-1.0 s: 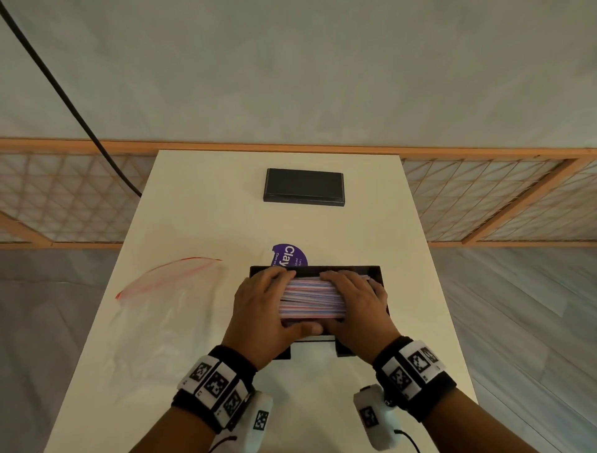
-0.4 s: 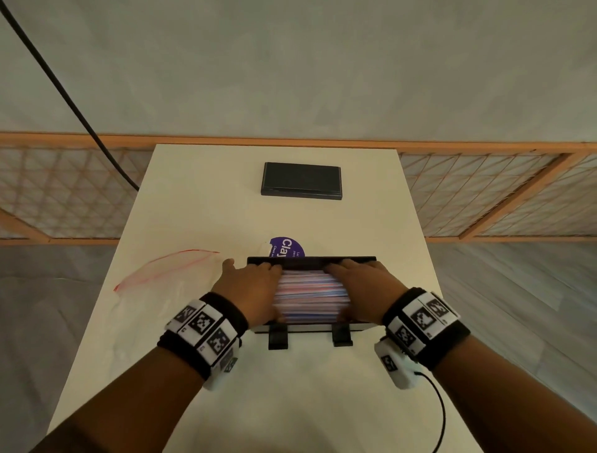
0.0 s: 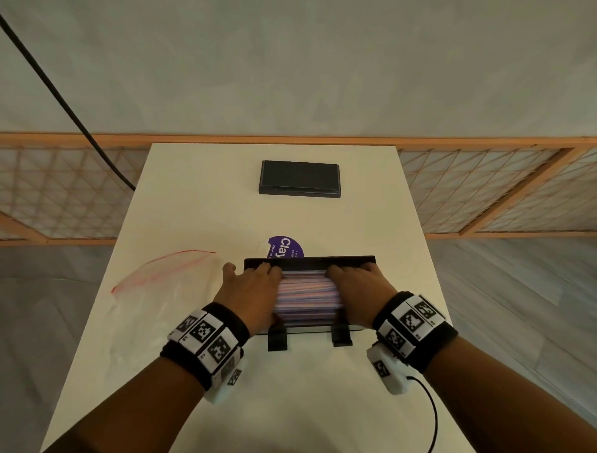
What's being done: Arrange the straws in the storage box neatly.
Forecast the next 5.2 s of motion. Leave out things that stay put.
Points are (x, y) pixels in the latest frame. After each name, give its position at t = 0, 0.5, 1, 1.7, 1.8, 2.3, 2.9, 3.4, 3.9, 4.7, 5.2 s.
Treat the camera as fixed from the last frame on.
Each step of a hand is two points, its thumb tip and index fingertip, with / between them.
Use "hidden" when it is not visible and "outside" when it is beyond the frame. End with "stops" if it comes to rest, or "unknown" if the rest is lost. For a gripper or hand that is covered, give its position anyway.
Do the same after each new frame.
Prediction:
left hand: (279, 315)/(277, 277) (280, 310)/(284, 274) (303, 303)/(281, 279) (287, 282)/(283, 279) (275, 285)/(286, 269) (315, 303)/(293, 278) (306, 315)/(294, 282) (305, 317)/(285, 276) (295, 304)/(286, 281) (292, 293)/(279, 276) (285, 307)/(283, 270)
right hand: (339, 310)/(330, 280) (329, 304)/(327, 277) (328, 311)/(324, 272) (330, 292)/(325, 277) (328, 293)/(323, 275) (321, 312)/(321, 280) (325, 292)/(319, 266) (325, 320)/(326, 286) (328, 299)/(324, 278) (336, 306)/(326, 276) (327, 306)/(321, 267)

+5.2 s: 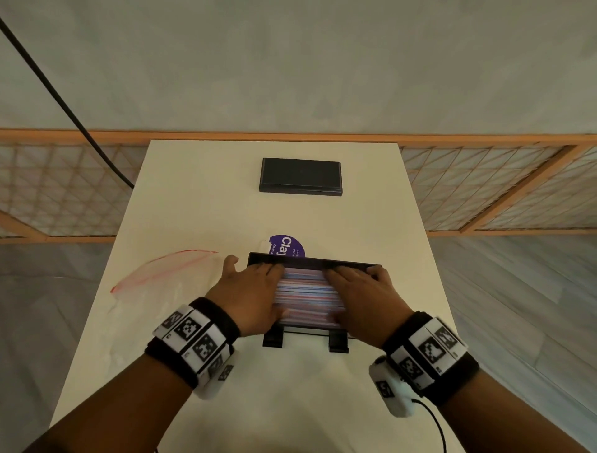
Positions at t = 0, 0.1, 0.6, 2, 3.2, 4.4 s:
bundle of pink, blue and white striped straws: (309, 296) (308, 297) (306, 297) (309, 300) (308, 295) (300, 287)
left hand: (287, 308)/(284, 270) (290, 311)/(285, 273) (285, 311)/(287, 275) (287, 315)/(285, 277) (289, 331)/(270, 305) (233, 271)/(215, 241)
right hand: (329, 307)/(323, 268) (329, 310)/(322, 270) (332, 312)/(330, 281) (335, 312)/(327, 281) (330, 316)/(338, 288) (350, 263)/(355, 239)

